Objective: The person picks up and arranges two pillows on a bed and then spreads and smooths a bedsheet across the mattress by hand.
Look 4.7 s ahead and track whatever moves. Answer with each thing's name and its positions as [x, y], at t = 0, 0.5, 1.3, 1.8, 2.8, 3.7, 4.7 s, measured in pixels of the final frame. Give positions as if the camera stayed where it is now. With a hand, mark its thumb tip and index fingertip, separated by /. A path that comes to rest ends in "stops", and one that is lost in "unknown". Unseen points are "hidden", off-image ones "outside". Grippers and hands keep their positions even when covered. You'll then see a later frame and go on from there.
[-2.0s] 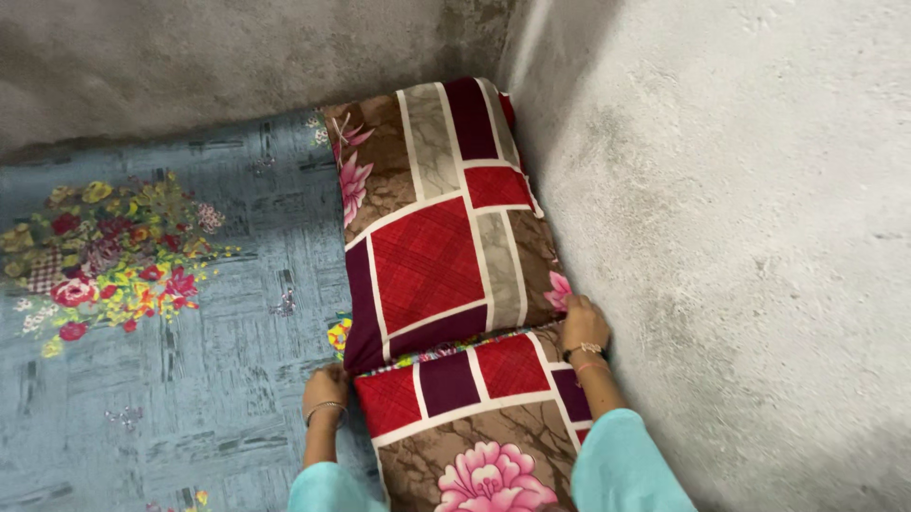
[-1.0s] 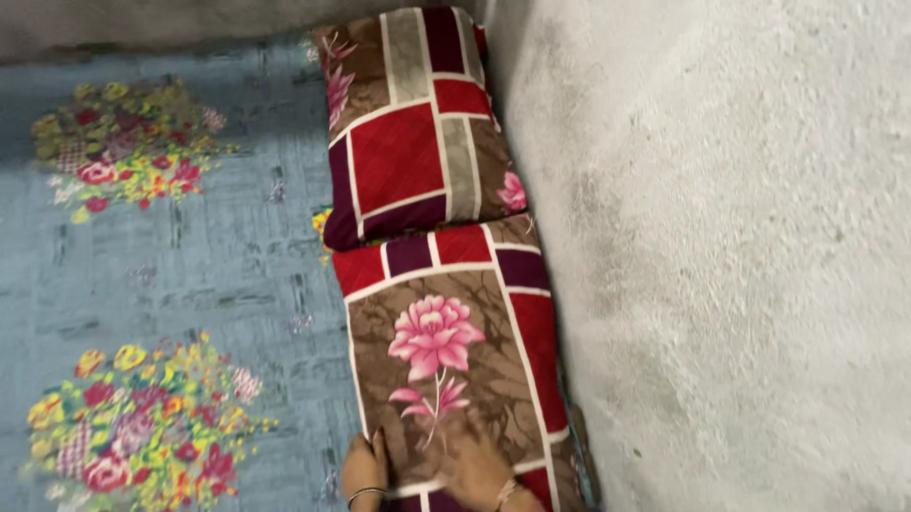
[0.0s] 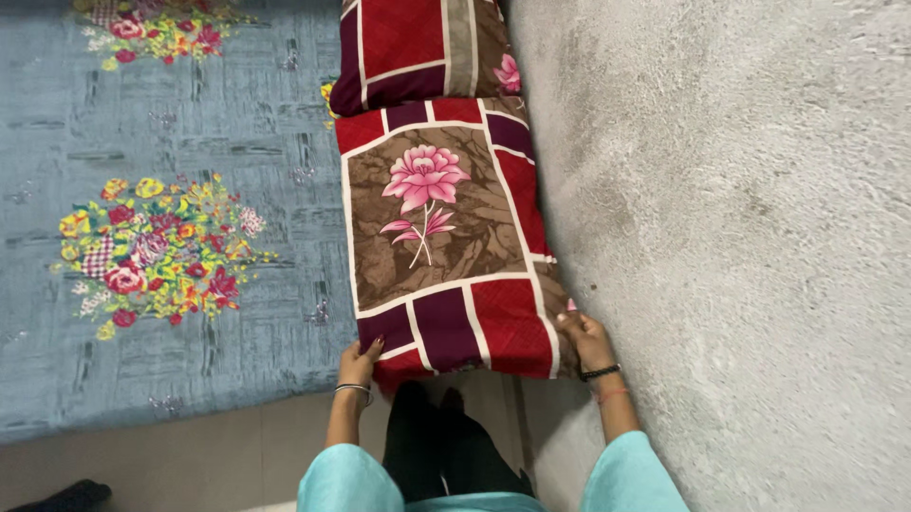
left hand: [383, 338]/[381, 338] [399, 408]/[394, 417] [391, 366]/[412, 369] [389, 317]/[391, 312] [372, 360]/[359, 352] [458, 335]/[443, 304] [419, 380]/[402, 339]
right hand: [557, 320]/[551, 320] [546, 377]/[549, 386] [550, 345]/[529, 358] [556, 311]/[541, 313] [548, 308]/[545, 307] [475, 314]/[484, 279] [436, 324]/[447, 288]

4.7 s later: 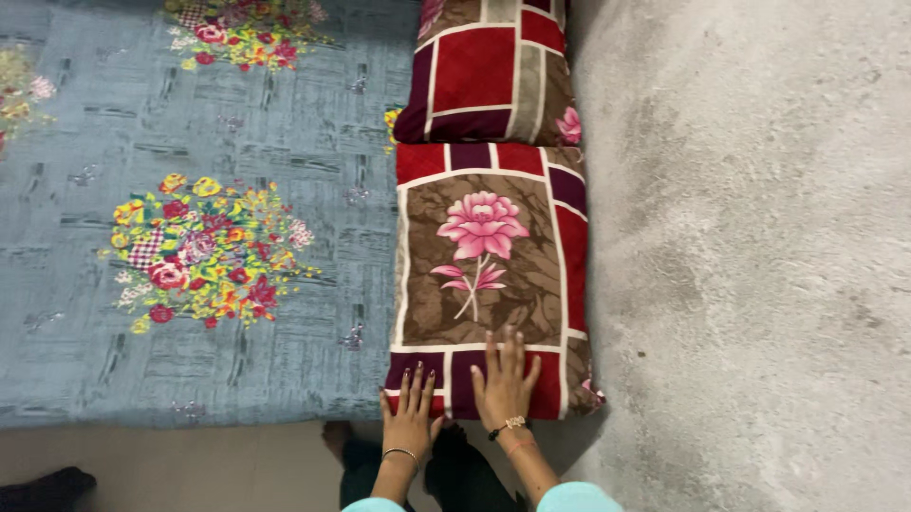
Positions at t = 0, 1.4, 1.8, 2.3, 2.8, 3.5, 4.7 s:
patchwork pillow with large pink flower: [490, 277] [543, 285] stops
left hand: [443, 420]/[432, 374] [252, 385]/[251, 365] [193, 336]/[170, 308] [176, 284]/[160, 258] [212, 198]/[204, 173] [192, 195]/[182, 171] [132, 211]/[134, 182]
right hand: [472, 367]/[490, 331] [275, 401]/[287, 366] [379, 295]/[407, 276] [375, 256]/[395, 234] [336, 223]/[347, 198] [371, 132]/[394, 121] [248, 167]/[271, 154]

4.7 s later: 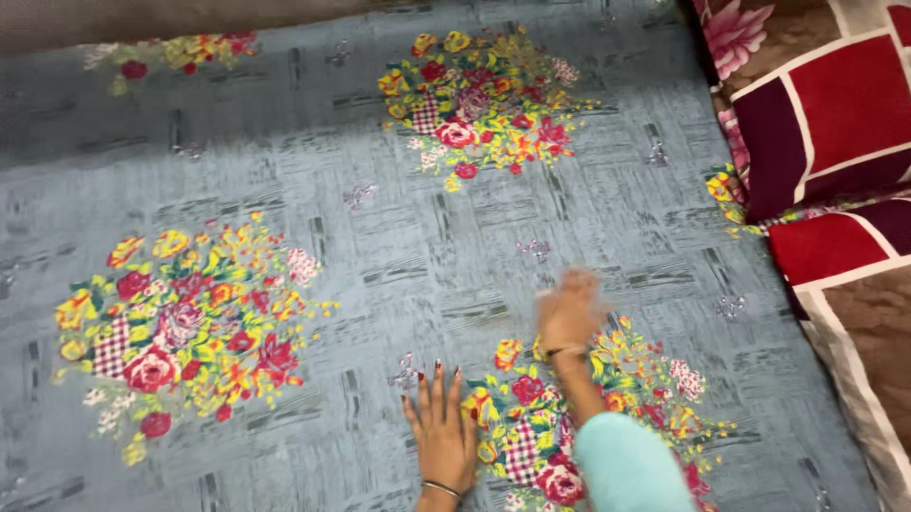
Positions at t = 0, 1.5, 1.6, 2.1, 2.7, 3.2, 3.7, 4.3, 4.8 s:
left hand: [469, 412]/[454, 371] outside/[548, 509] outside outside outside outside outside outside outside
right hand: [539, 299]/[559, 274] outside outside outside outside outside outside outside [346, 486]/[368, 455]

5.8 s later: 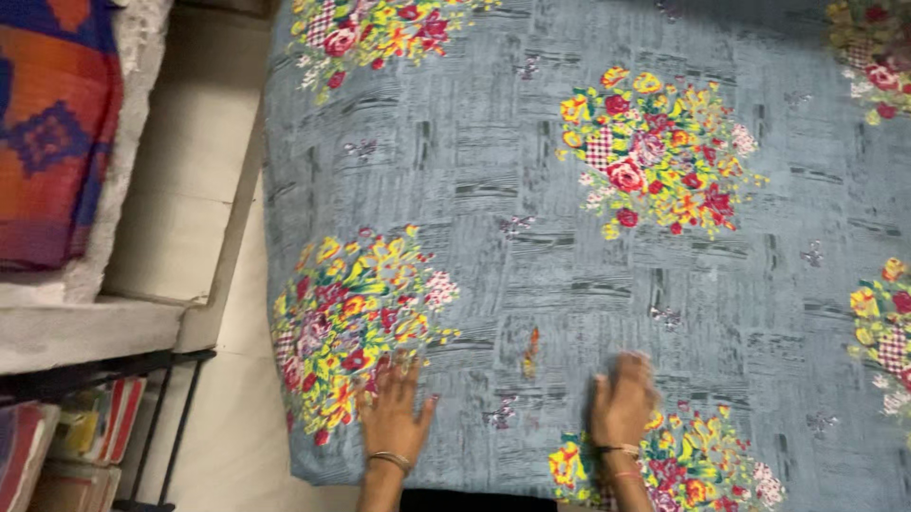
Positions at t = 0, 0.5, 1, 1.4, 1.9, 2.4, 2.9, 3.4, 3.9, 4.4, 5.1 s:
blue floral bedsheet: [648, 220] [648, 220] [648, 220] [648, 220] [648, 220] [648, 220] [648, 220] [648, 220] [648, 220] [648, 220] [612, 187]
left hand: [433, 398]/[413, 357] [354, 390]/[345, 357] [300, 396]/[300, 370] [341, 356]/[342, 332] [326, 308]/[296, 281] [347, 231]/[351, 236] [420, 147]/[415, 113] [393, 138]/[372, 102] [394, 140]/[370, 108] [395, 140]/[372, 104] [376, 180]/[357, 148]
right hand: [597, 380]/[621, 359] [501, 395]/[510, 370] [379, 414]/[380, 393] [385, 376]/[396, 346] [546, 262]/[583, 251] [501, 208]/[526, 184] [433, 197]/[435, 192] [380, 129]/[371, 95] [380, 109]/[392, 110] [369, 108]/[363, 75] [442, 265]/[456, 239]

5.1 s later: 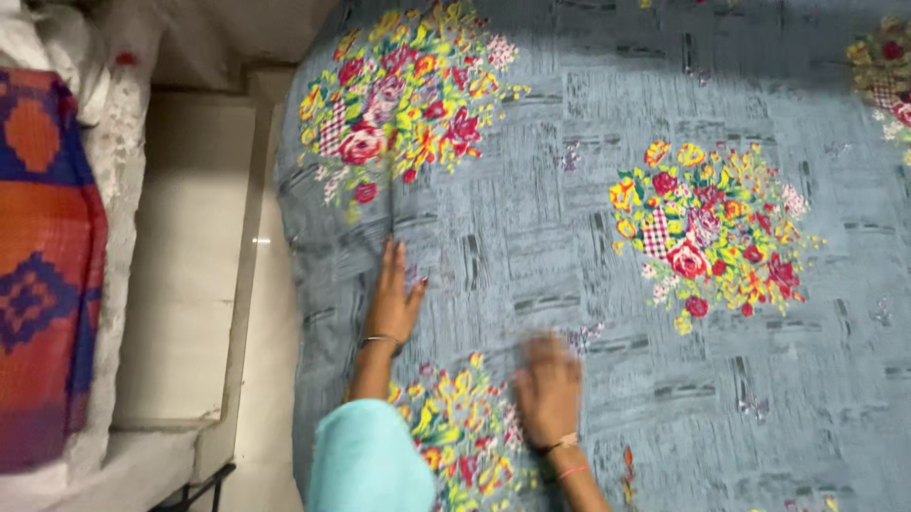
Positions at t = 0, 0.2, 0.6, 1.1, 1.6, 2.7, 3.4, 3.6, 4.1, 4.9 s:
blue floral bedsheet: [669, 256] [676, 268] [666, 313] [684, 335] [684, 335] [743, 323] [689, 273] [690, 265] [671, 268] [671, 268]
left hand: [422, 282]/[395, 248] [394, 367]/[394, 347] [387, 507]/[381, 472] outside outside outside outside outside outside [517, 498]/[506, 458]
right hand: [518, 376]/[526, 342] [502, 415]/[523, 380] outside/[476, 509] outside outside outside outside outside outside [578, 483]/[581, 442]

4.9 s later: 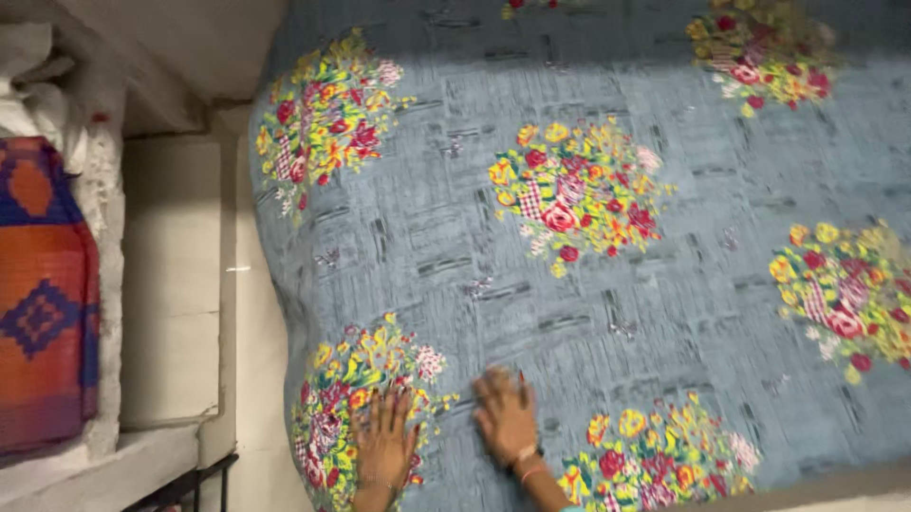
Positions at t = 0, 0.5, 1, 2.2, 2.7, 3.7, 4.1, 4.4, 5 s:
blue floral bedsheet: [591, 235] [591, 235] [591, 235] [591, 235] [591, 235] [591, 235] [576, 171] [573, 167] [578, 175]
left hand: [417, 424]/[403, 389] [386, 402]/[381, 359] [345, 392]/[364, 359] [332, 223]/[353, 206] [330, 196]/[353, 172] [342, 26]/outside outside outside [351, 7]/[340, 5]
right hand: [478, 413]/[478, 378] [423, 433]/[412, 399] [347, 383]/[364, 347] [325, 249]/[343, 223] [353, 198]/[371, 176] [483, 123]/[510, 122] [380, 30]/[389, 9] outside [391, 9]/outside

